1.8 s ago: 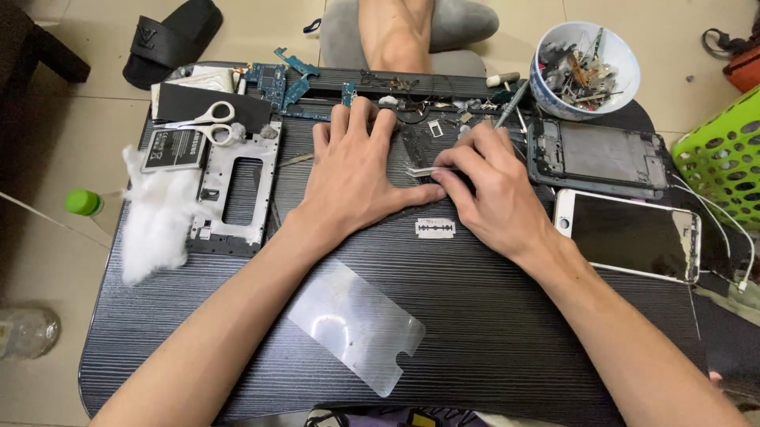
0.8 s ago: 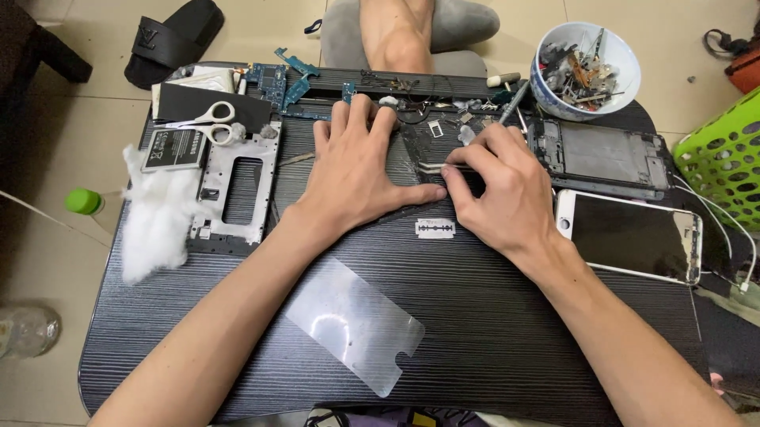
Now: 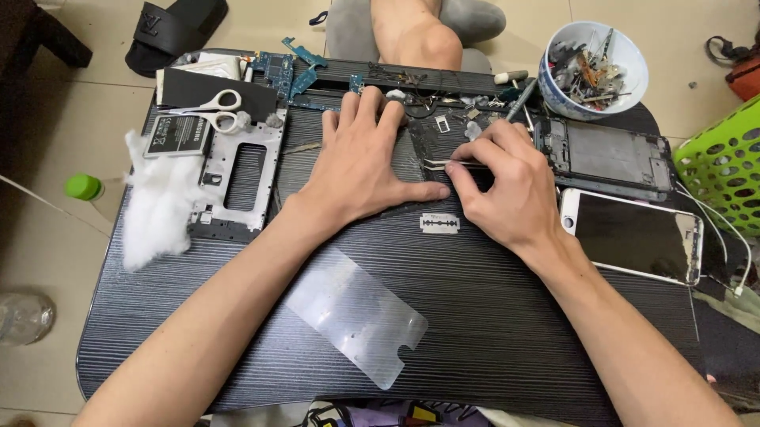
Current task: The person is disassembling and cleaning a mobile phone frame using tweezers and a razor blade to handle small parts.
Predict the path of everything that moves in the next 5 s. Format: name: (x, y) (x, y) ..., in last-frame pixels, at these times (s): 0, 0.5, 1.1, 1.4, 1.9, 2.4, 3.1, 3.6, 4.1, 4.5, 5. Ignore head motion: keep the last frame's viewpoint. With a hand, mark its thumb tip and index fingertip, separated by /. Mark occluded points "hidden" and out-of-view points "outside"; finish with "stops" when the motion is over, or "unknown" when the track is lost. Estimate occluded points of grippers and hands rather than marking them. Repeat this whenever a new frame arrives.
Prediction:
curved metal tweezers: (449, 164) (447, 162) (441, 160) (441, 158) (449, 160) (449, 157) (451, 156) (454, 149) (454, 162) (454, 161) (446, 160)

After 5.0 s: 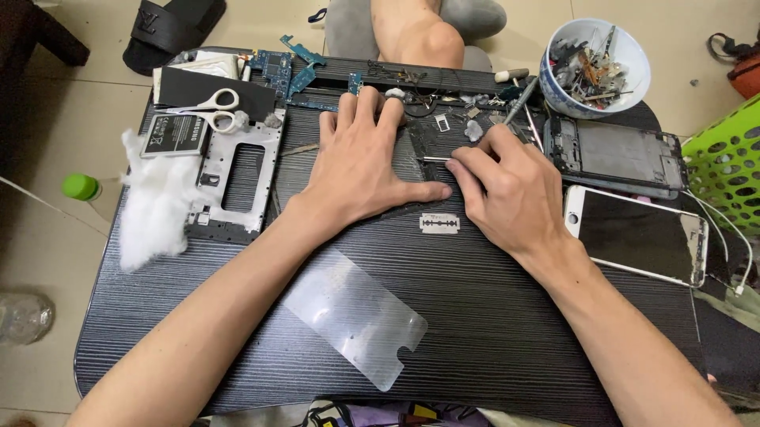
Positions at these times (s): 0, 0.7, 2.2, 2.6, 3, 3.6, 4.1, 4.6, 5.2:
curved metal tweezers: (445, 159) (482, 117) (498, 115) (486, 126) (474, 136) (457, 151) (457, 163) stops
left hand: (447, 196)/(393, 117) (448, 196)/(392, 119) (468, 83)/(466, 85) (558, 83)/(551, 85) (561, 87)/(560, 87) (403, 130)/(404, 121) (406, 128)/(400, 124) (410, 128)/(401, 125) (412, 129)/(404, 131)
right hand: (457, 162)/(457, 157) (496, 136)/(486, 119) (503, 133)/(499, 120) (507, 151)/(510, 149) (495, 155)/(513, 148) (475, 156)/(466, 148) (463, 159)/(463, 155) (456, 158)/(459, 153) (453, 161)/(460, 159)

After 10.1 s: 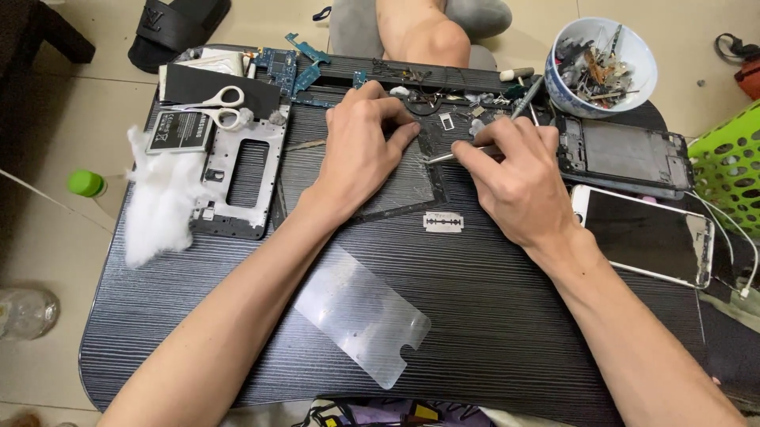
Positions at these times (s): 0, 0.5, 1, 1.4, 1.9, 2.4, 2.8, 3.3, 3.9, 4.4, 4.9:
curved metal tweezers: (450, 157) (447, 154) (449, 152) (458, 136) (458, 155) (460, 154) (460, 153) (454, 153) stops
right hand: (463, 147)/(457, 152) (456, 146)/(455, 150) (459, 147)/(459, 147) (468, 140)/(467, 133) (465, 156)/(467, 150) (466, 155)/(467, 151) (466, 154)/(468, 149) (462, 154)/(462, 151) stops

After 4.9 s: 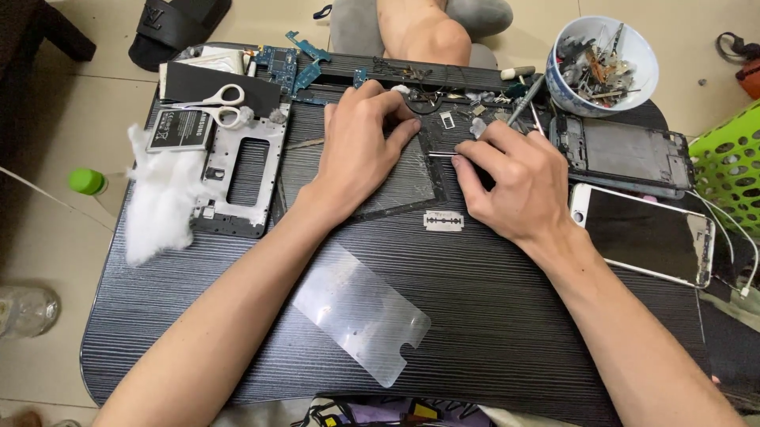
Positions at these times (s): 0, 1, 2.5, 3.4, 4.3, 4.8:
curved metal tweezers: (451, 154) (454, 155) (534, 101) (586, 101) (564, 99) (451, 145)
left hand: (416, 125)/(408, 126) (416, 126)/(409, 126) (412, 126)/(404, 130) (419, 116)/(415, 108) (513, 101)/(532, 55) (412, 117)/(416, 107)
right hand: (461, 152)/(460, 152) (465, 152)/(463, 151) (541, 103)/(541, 94) (584, 105)/(595, 94) (572, 113)/(574, 99) (463, 152)/(459, 139)

